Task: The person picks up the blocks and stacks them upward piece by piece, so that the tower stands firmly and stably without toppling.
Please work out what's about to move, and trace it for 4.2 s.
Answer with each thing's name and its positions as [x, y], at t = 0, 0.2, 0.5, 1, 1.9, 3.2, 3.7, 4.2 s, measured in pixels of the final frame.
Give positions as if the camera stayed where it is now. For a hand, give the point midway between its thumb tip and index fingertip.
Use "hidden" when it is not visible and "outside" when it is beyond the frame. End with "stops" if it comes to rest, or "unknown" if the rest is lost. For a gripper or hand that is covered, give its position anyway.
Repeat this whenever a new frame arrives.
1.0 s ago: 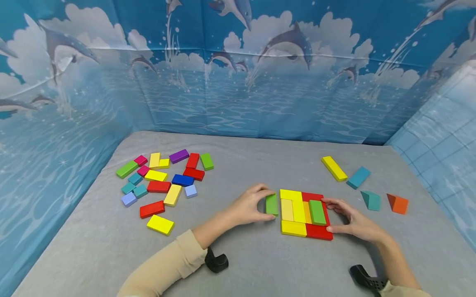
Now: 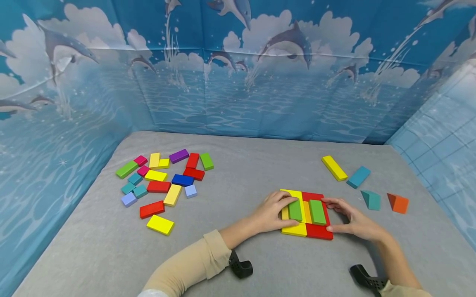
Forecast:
long yellow block: [334, 168] [334, 168] [334, 168] [334, 168] [334, 168] [308, 203] stops
right hand: [331, 212] [330, 212] [325, 213] [330, 202] [347, 174] [326, 206] stops

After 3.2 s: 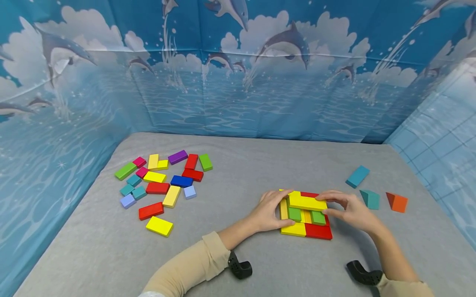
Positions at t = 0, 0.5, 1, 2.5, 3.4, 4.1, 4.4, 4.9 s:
long teal-blue block: [357, 177] [357, 177] [357, 177] [353, 175] [328, 179] [311, 214] stops
right hand: [324, 205] [323, 207] [325, 207] [364, 172] [344, 181] [328, 217] [326, 218] [326, 212]

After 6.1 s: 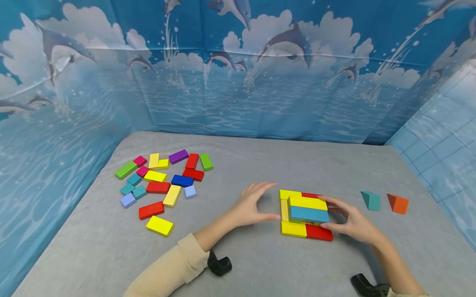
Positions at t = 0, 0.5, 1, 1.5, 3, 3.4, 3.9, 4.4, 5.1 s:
short yellow block: [159, 225] [159, 225] [161, 226] [171, 224] [320, 210] stops
left hand: [284, 201] [207, 210] [172, 226] [182, 224] [328, 210] [328, 210] [320, 206] [249, 171] [220, 163]

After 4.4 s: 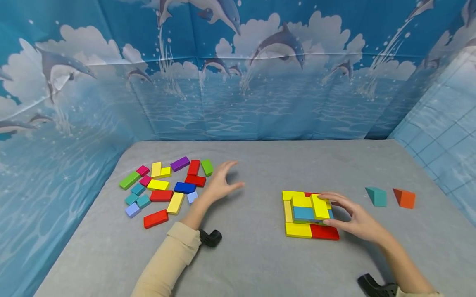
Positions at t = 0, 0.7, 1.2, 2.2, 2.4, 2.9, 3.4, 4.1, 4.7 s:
green rectangular block: [207, 167] [210, 167] [265, 183] [308, 206] stops
red rectangular block: [195, 181] [195, 181] [195, 181] [195, 181] [195, 181] [195, 181] [195, 181] [197, 180] [210, 178]
left hand: [249, 173] [220, 167] [274, 185] [319, 207] [319, 207] [304, 200] [217, 176] [204, 180] [220, 179]

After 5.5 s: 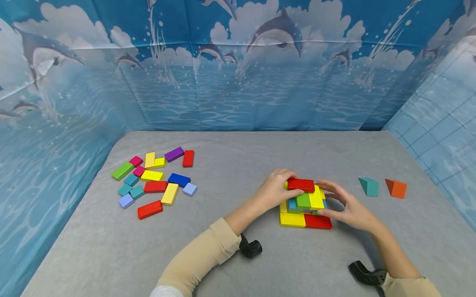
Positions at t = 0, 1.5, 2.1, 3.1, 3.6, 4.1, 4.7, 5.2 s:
red rectangular block: [188, 158] [188, 158] [188, 158] [254, 167] [305, 201] [310, 201] stops
left hand: [309, 186] [277, 173] [200, 159] [257, 171] [307, 204] [312, 204] stops

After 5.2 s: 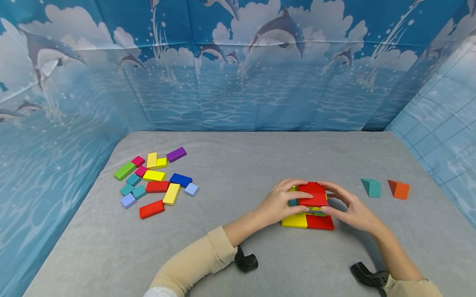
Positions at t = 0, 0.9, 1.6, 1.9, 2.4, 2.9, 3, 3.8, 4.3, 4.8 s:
red rectangular block: [152, 210] [152, 210] [151, 209] [152, 208] [185, 192] [272, 182] [288, 182] [311, 185] stops
left hand: [317, 204] [235, 179] [163, 207] [160, 209] [194, 192] [280, 184] [296, 184] [320, 185] [321, 186] [296, 179]

